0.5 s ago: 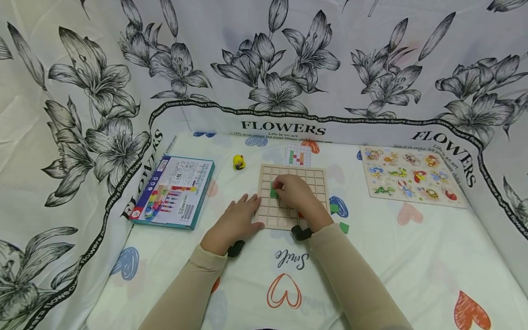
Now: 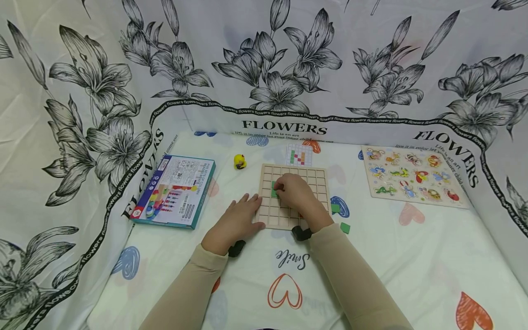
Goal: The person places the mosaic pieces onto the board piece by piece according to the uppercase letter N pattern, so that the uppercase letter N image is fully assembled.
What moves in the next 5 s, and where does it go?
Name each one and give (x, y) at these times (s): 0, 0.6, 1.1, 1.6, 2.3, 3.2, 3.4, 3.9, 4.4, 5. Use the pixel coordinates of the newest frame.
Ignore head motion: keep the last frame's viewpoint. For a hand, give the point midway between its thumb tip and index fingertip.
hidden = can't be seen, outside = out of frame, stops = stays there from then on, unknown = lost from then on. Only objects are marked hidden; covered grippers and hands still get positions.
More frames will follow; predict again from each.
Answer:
green square mosaic tile: (335, 208) (335, 208) (336, 208) (337, 206) (314, 199) (274, 195) (274, 197) stops
right hand: (270, 192) (313, 190) (329, 208) (330, 206) (310, 197) (269, 194) (269, 197) (268, 201) (268, 202) (309, 203)

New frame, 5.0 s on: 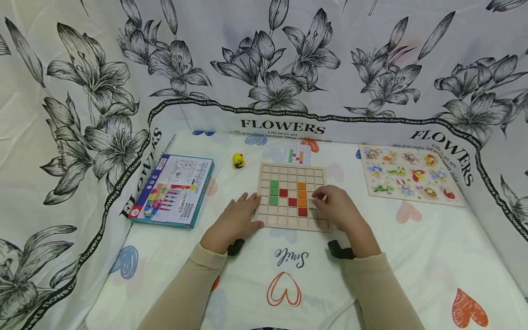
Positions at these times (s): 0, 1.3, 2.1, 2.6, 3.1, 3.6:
green square mosaic tile: hidden (341, 216) (273, 204) (272, 209) stops
right hand: (307, 202) (335, 216) (268, 203) (266, 209) (266, 210) (270, 201)

